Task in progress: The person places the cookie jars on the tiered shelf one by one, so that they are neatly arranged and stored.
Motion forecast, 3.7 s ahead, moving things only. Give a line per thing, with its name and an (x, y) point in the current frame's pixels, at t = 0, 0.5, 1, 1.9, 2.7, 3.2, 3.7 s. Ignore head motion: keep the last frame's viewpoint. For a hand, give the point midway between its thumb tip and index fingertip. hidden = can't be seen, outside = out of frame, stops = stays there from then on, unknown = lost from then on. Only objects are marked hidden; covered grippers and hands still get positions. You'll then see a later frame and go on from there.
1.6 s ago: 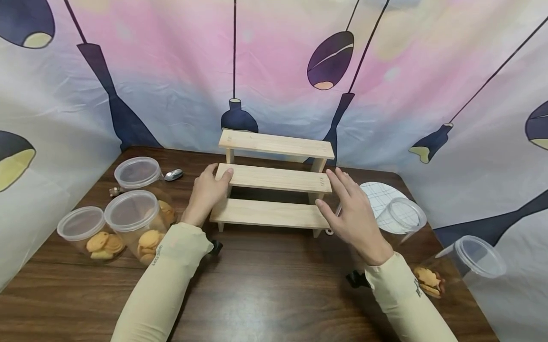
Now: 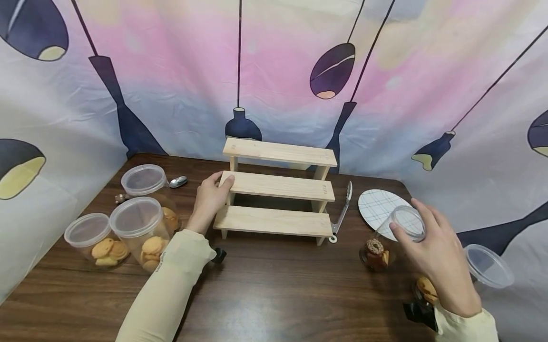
tall clear jar with brown star cookie: (390, 238) (393, 240) (393, 241) (384, 241) (376, 225) (355, 195) (332, 162)
right hand: (399, 210) (399, 213) (397, 215) (397, 214) (396, 195) (379, 160) (347, 121)

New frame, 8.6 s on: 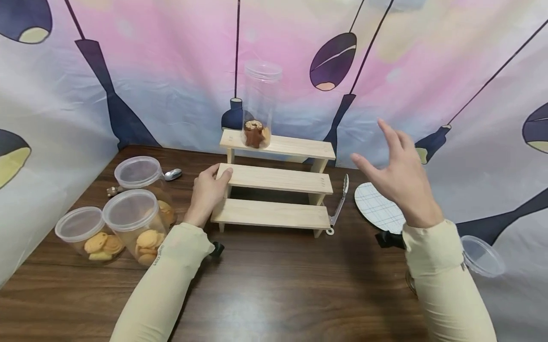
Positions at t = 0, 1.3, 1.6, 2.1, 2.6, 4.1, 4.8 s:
tall clear jar with golden cookies: (471, 262) (471, 262) (471, 262) (448, 269) (446, 268) (441, 252) (411, 209)
right hand: (362, 138) (463, 234) (464, 237) (463, 243) (462, 245) (456, 228) (420, 186)

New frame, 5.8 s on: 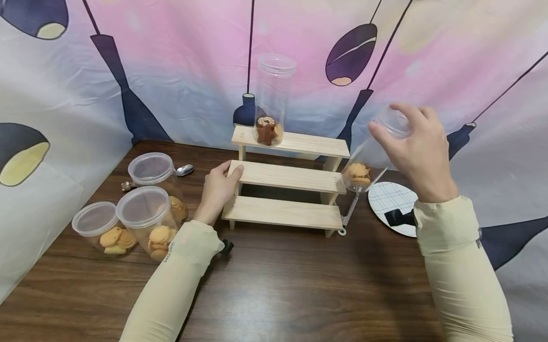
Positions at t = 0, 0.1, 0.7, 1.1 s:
tall clear jar with golden cookies: (373, 153) (372, 146) (347, 124) (333, 110)
right hand: (376, 114) (373, 106) (345, 82) (329, 69)

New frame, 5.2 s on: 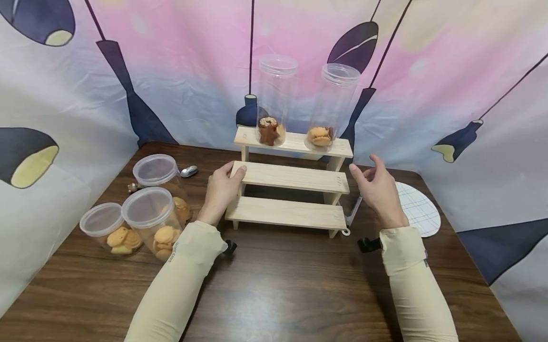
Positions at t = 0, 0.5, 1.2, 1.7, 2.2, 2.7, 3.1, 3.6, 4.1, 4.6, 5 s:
left hand: (232, 161) (232, 161) (232, 161) (232, 161) (232, 161) (231, 160) (233, 155) (246, 155) (239, 165) (200, 182) (175, 194)
right hand: (356, 159) (345, 165) (340, 169) stops

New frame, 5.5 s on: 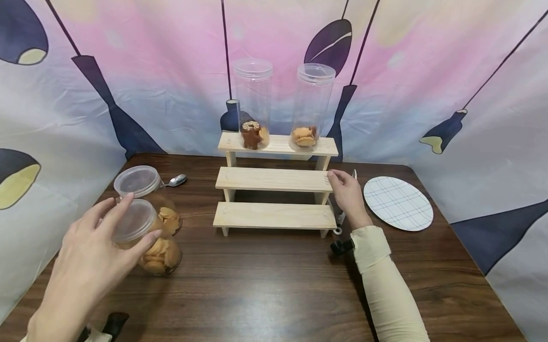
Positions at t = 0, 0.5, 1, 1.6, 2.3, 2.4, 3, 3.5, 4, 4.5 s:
wide clear jar with round cookies: (146, 237) (146, 238) (146, 237) (146, 237) (146, 238) (147, 237) (163, 231) (177, 210) (204, 184) (231, 164)

